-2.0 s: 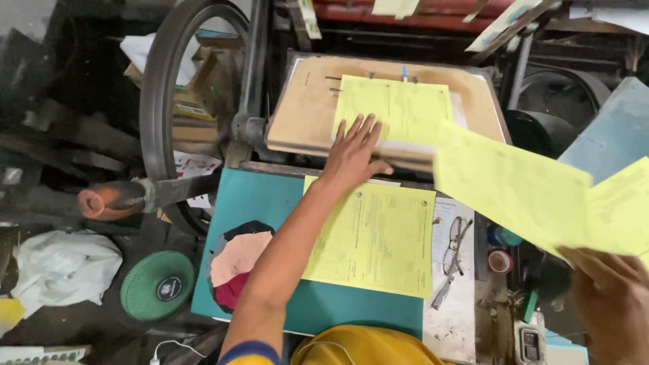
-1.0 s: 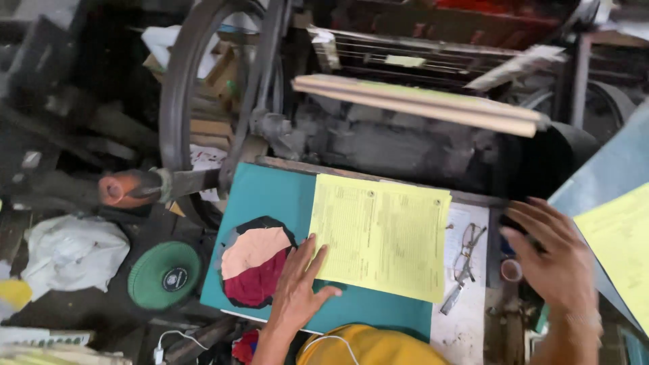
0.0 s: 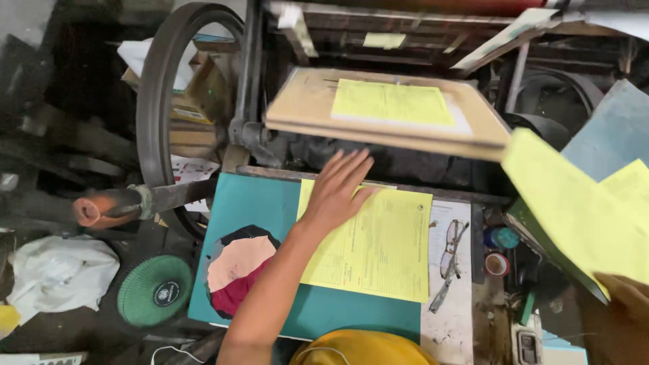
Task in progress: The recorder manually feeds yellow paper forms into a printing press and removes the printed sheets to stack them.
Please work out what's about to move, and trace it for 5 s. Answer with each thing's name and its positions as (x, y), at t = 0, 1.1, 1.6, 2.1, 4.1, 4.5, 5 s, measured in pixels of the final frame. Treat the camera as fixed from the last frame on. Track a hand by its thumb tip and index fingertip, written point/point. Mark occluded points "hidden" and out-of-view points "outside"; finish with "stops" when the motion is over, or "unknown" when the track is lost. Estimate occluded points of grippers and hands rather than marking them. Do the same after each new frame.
yellow paper form: (578, 215) (389, 94) (389, 94) (389, 94) (389, 94) (389, 94) hidden
yellow paper form: (631, 188) (631, 188) hidden hidden (396, 90) (388, 180) (364, 233)
yellow paper form: hidden hidden hidden (633, 185) (568, 215) (410, 131) (389, 112)
left hand: (375, 189)/(367, 158) (323, 296)/(301, 243) (319, 284)/(295, 237) (369, 188)/(360, 157) (372, 189)/(364, 158) (347, 183)/(350, 164) (331, 292)/(305, 242)
right hand: (579, 283)/(585, 275) (470, 216)/(480, 192) unknown

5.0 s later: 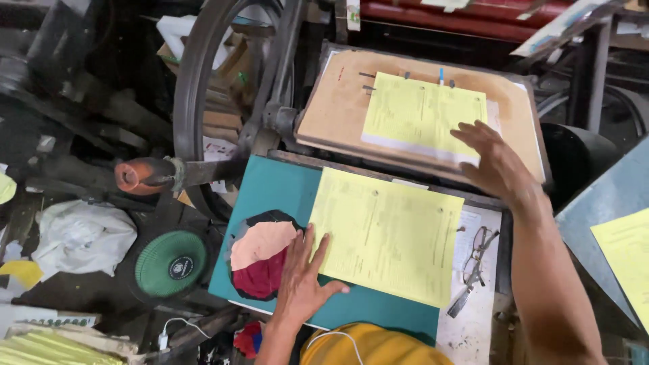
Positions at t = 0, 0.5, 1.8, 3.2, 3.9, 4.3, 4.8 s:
yellow paper form: (426, 117) hidden (387, 231) (387, 231) hidden hidden hidden
yellow paper form: (629, 259) outside (421, 107) hidden (390, 232) stops
yellow paper form: hidden hidden (616, 254) hidden (426, 109) (439, 95) (439, 95)
left hand: (347, 288)/(327, 236) (345, 284)/(329, 237) (327, 265)/(334, 252) (399, 187)/(396, 157) (321, 262)/(330, 244) (348, 294)/(331, 237) (349, 277)/(332, 227)
right hand: (468, 161)/(461, 134) (635, 358)/outside (462, 136)/(452, 129) unknown

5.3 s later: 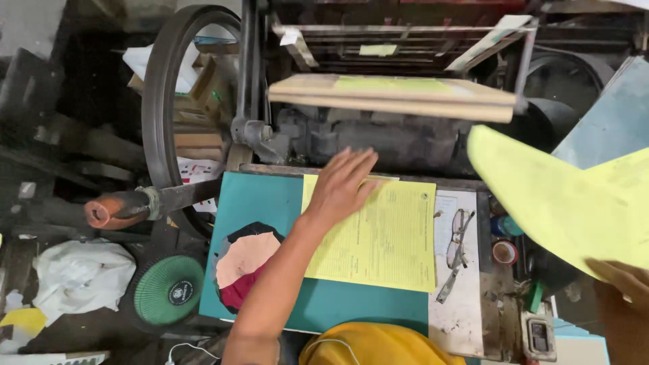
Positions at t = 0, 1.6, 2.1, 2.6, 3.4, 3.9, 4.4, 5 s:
yellow paper form: hidden hidden (383, 99) (368, 193) (366, 229) (366, 229) (366, 229) hidden
yellow paper form: (627, 174) hidden hidden (395, 120) hidden hidden (389, 107) (362, 230)
yellow paper form: hidden hidden (557, 217) (557, 217) (636, 230) (570, 197) (496, 160) (370, 107)
left hand: (377, 183)/(371, 155) (325, 286)/(297, 241) (363, 197)/(353, 166) (324, 209)/(327, 193) (327, 286)/(305, 242) (333, 263)/(307, 218) (381, 160)/(365, 119) (323, 284)/(303, 244)

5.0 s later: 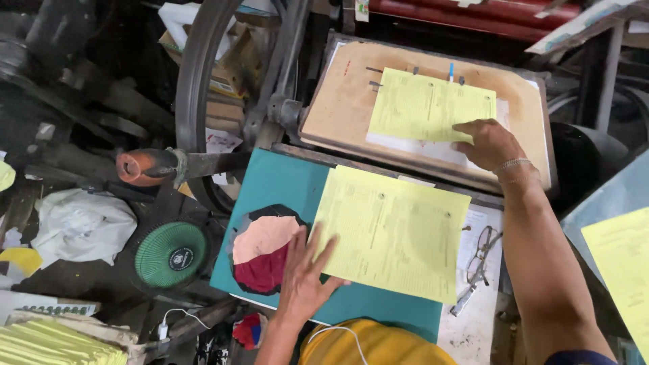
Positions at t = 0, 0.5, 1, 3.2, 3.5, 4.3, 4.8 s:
yellow paper form: (433, 108) hidden hidden (410, 253) (410, 253) hidden hidden
yellow paper form: (624, 264) outside outside hidden (453, 128) (398, 260) (398, 260)
yellow paper form: hidden hidden hidden outside (525, 201) (451, 102) (451, 102)
yellow paper form: hidden hidden hidden hidden outside outside (636, 283)
left hand: (342, 279)/(330, 235) (351, 273)/(336, 229) (344, 256)/(329, 215) unknown
right hand: (458, 147)/(458, 128) outside (645, 361)/outside outside (572, 261)/(557, 253) (506, 245)/(519, 219) unknown

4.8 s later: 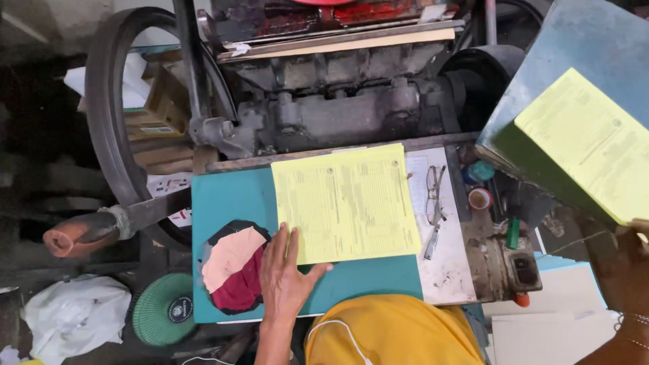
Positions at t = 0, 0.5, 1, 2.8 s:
yellow paper form: (338, 64) (338, 64) (343, 154) (348, 185)
yellow paper form: (527, 147) (510, 139) (345, 85) (368, 100)
left hand: (330, 269)/(292, 231) (338, 180)/(318, 143) (308, 186)/(309, 171) (331, 126)/(315, 90)

